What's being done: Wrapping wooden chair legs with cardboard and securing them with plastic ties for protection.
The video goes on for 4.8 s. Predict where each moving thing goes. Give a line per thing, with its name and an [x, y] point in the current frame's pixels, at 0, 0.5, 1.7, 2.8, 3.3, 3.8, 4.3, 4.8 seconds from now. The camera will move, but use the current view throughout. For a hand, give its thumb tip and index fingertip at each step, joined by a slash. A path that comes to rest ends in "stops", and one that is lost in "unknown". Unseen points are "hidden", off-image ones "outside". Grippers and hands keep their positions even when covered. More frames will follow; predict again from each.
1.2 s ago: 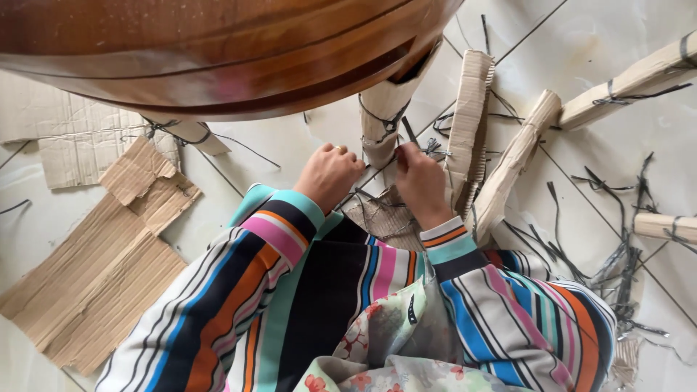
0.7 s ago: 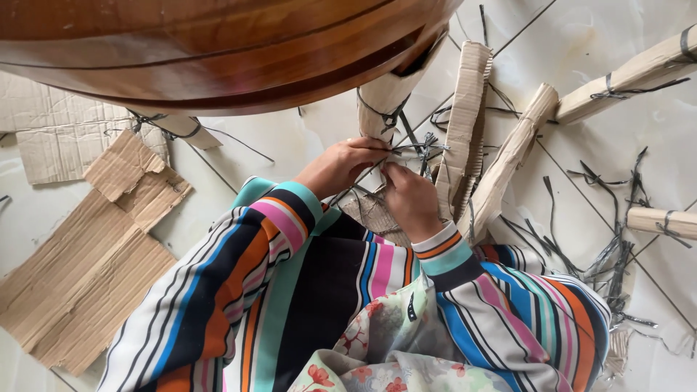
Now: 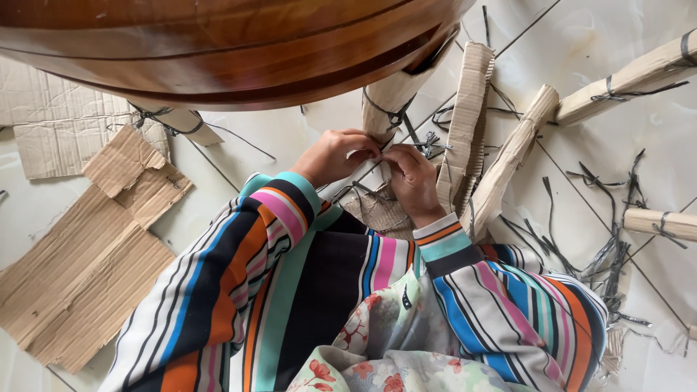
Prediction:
left hand: [375, 153]/[378, 153] [375, 146]/[362, 133] [354, 151]/[363, 153] [382, 151]/[371, 136] [376, 155]/[360, 131] [375, 155]/[362, 128] [382, 156]/[359, 120] [377, 150]/[356, 121]
right hand: [386, 154]/[381, 156] [380, 154]/[368, 148] [399, 144]/[395, 138] [389, 147]/[385, 147] [385, 146]/[383, 142] [388, 147]/[385, 145] stops

